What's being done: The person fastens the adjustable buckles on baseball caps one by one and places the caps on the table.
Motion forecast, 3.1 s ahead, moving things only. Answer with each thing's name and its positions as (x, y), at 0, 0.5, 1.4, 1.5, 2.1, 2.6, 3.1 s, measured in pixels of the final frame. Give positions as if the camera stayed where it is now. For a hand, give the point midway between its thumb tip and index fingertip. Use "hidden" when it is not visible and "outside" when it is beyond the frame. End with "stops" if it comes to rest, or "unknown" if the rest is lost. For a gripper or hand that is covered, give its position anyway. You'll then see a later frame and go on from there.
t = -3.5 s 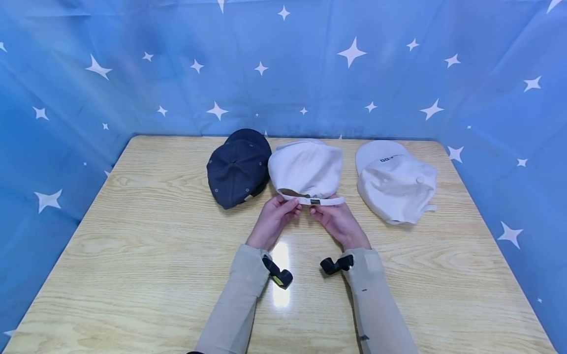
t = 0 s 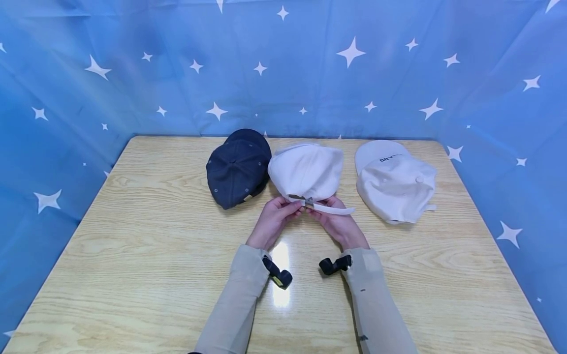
white baseball cap: (306, 172) (304, 172) (304, 173) (304, 172) (306, 170) (319, 170) (316, 181)
left hand: (308, 204) (310, 206) (311, 206) (311, 206) (295, 188) (280, 179) (285, 182)
right hand: (318, 202) (313, 206) (313, 205) (315, 205) (324, 193) (369, 177) (351, 179)

